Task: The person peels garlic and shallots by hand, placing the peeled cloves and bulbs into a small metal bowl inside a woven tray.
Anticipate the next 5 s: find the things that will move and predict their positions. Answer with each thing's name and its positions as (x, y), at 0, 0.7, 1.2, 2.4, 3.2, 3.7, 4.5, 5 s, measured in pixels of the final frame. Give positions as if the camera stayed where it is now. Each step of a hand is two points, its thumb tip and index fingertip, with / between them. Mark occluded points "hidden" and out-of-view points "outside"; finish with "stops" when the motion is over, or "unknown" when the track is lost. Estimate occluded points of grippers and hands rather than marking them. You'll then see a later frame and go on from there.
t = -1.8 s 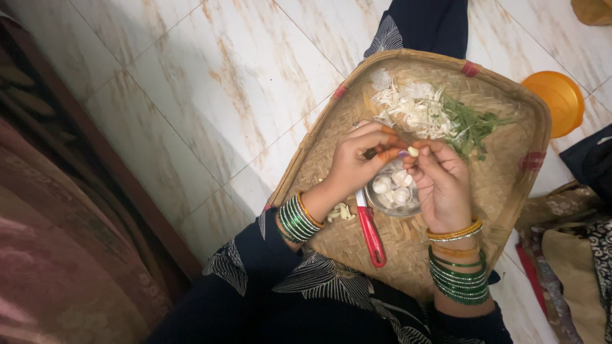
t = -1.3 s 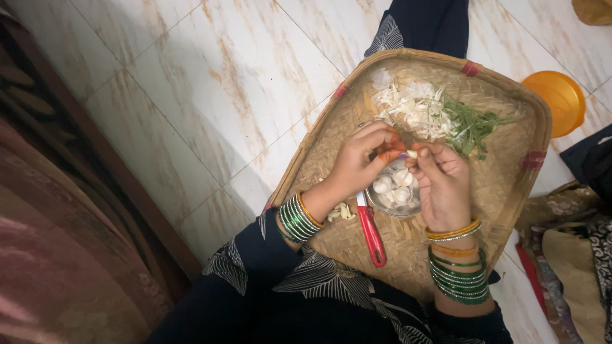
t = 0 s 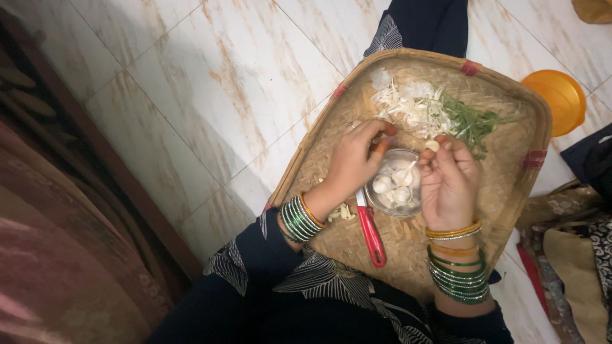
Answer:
small pale garlic clove: (432, 145) (415, 147) (414, 148) stops
left hand: (387, 140)/(391, 131) (400, 153)/(410, 139) (401, 155)/(409, 141) (398, 154)/(408, 140) (398, 151)/(405, 142) (397, 150)/(402, 143) (403, 154)/(408, 147) (403, 154)/(410, 138)
right hand: (446, 145)/(444, 141) (427, 148)/(421, 141) (426, 149)/(421, 143) (419, 150)/(415, 142) (413, 153)/(417, 144) (409, 157)/(415, 151) (415, 153)/(419, 146) (418, 155)/(422, 151)

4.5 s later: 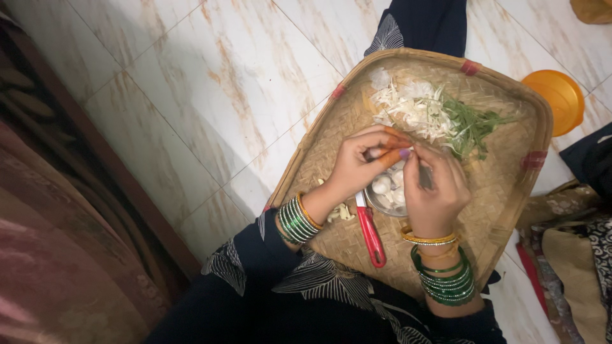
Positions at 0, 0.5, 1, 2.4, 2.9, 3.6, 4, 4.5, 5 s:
left hand: (403, 154)/(407, 146) (402, 154)/(409, 138) (401, 152)/(407, 136) (399, 154)/(407, 128) (400, 155)/(408, 126) (401, 153)/(409, 139) (400, 154)/(407, 141) (402, 154)/(411, 142) (399, 147)/(412, 138)
right hand: (415, 153)/(418, 146) (417, 155)/(421, 150) (419, 155)/(423, 150) (417, 154)/(423, 138) (419, 156)/(422, 142) (416, 153)/(422, 138) (418, 153)/(424, 137) (420, 153)/(426, 141) (429, 152)/(432, 144)

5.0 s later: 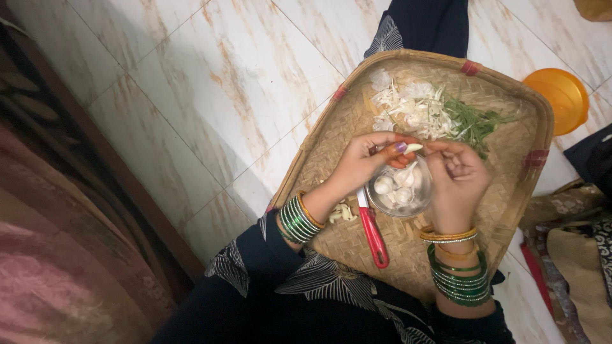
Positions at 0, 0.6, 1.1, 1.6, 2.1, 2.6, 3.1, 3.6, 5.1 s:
white partial garlic bulb with stem: (406, 177) (406, 177) (406, 177) (406, 177) (400, 174) (405, 168) (411, 161) (411, 166) (414, 167)
left hand: (401, 148)/(413, 139) (404, 152)/(413, 141) (402, 147)/(415, 135) (368, 174)/(357, 179) (376, 177)/(352, 179) (391, 187)/(346, 192) (406, 164)/(410, 148) (397, 168)/(405, 162) (401, 166)/(410, 160)
right hand: (430, 153)/(434, 145) (421, 152)/(427, 138) (422, 153)/(429, 144) (442, 142)/(445, 135) (402, 164)/(406, 161) (398, 168)/(396, 158) (423, 154)/(427, 144) (426, 153)/(428, 147) (425, 156)/(430, 155)

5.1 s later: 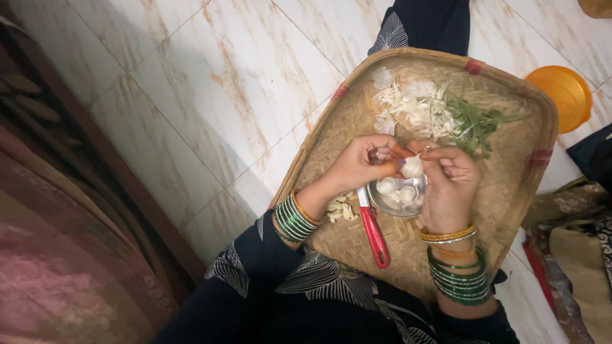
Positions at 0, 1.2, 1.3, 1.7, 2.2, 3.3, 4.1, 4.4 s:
white partial garlic bulb with stem: (412, 166) (406, 149) (406, 149) (404, 151) (405, 151) (409, 157) hidden hidden
small garlic clove with papery skin: hidden hidden hidden hidden hidden (388, 130) (396, 146) (396, 149)
left hand: (400, 165)/(409, 160) (391, 149)/(403, 135) (391, 149)/(403, 136) (390, 154)/(401, 137) (389, 151)/(401, 138) (385, 139)/(390, 119) (388, 142)/(391, 132) (386, 145)/(390, 134)
right hand: (423, 156)/(428, 155) (407, 158)/(409, 142) (406, 159)/(406, 143) (403, 162)/(402, 146) (400, 161)/(400, 146) (401, 159)/(408, 142) (408, 152)/(412, 148) (404, 157)/(406, 150)

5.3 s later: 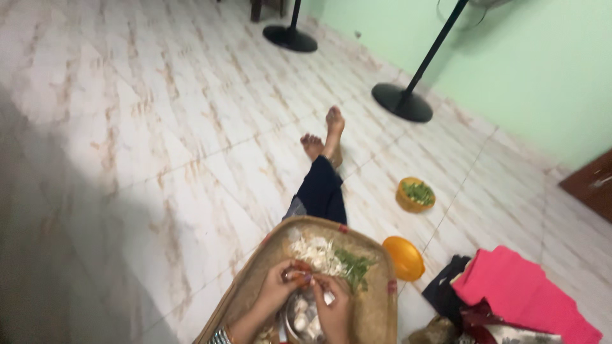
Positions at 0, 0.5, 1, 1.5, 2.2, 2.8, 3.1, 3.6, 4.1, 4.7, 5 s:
small garlic clove with papery skin: hidden hidden (315, 280) (329, 242) (354, 196) (354, 194) (355, 194) (366, 192) (373, 188) (365, 191) (361, 193)
left hand: (306, 279)/(307, 270) (304, 302)/(302, 295) (308, 285)/(311, 279) (325, 244)/(325, 238) (349, 199)/(347, 193) (350, 199)/(348, 194) (349, 199)/(349, 195) (358, 204)/(357, 199) (335, 183)/(333, 179) (354, 200)/(358, 187) (352, 199)/(356, 189)
right hand: (314, 282)/(315, 276) (305, 292)/(305, 282) (315, 281)/(317, 270) (331, 248)/(334, 235) (357, 203)/(358, 195) (358, 202)/(357, 194) (359, 201)/(358, 192) (373, 199)/(369, 189) (378, 196)/(379, 183) (370, 197)/(373, 188) (366, 199)/(366, 193)

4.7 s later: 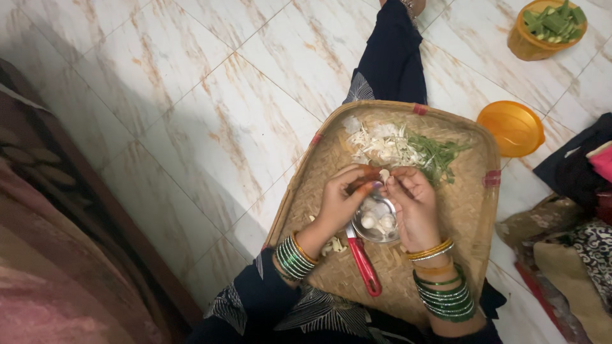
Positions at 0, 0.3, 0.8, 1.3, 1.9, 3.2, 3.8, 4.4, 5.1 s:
small garlic clove with papery skin: (384, 175) (380, 178) (381, 180) (382, 181) (382, 183) (369, 169) (368, 171) (367, 173) (356, 163)
left hand: (373, 184)/(377, 172) (371, 184)/(375, 173) (366, 185)/(373, 174) (368, 186)/(375, 177) (373, 187)/(378, 178) (365, 174)/(369, 160) (366, 174)/(366, 166) (367, 178)/(364, 158) (355, 167)/(353, 155)
right hand: (389, 181)/(393, 172) (385, 183)/(386, 177) (385, 186)/(384, 176) (386, 188)/(384, 180) (388, 186)/(390, 182) (420, 174)/(423, 173) (380, 187)/(379, 173) (381, 185)/(381, 184) (386, 185)/(383, 183)

